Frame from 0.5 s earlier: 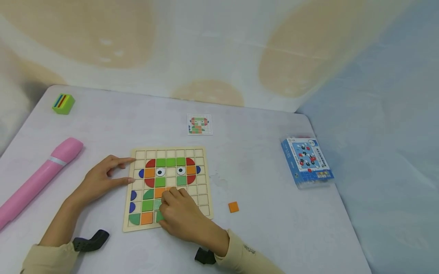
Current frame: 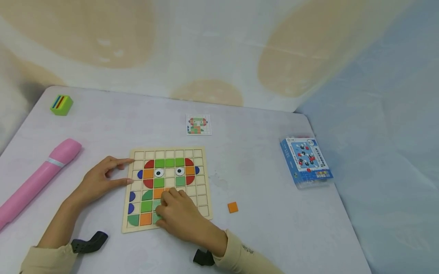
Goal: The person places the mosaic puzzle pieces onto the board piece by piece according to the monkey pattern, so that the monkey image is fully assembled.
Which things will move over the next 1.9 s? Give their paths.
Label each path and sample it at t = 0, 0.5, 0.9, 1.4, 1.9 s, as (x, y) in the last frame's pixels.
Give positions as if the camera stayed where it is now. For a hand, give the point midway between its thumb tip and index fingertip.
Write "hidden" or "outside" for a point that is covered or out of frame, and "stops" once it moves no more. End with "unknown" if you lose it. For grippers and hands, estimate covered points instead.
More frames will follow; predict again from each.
orange square tile: (233, 207) (233, 206) (232, 206) (234, 207) (191, 214)
right hand: (159, 220) (200, 204) (228, 205) (234, 209) (192, 213)

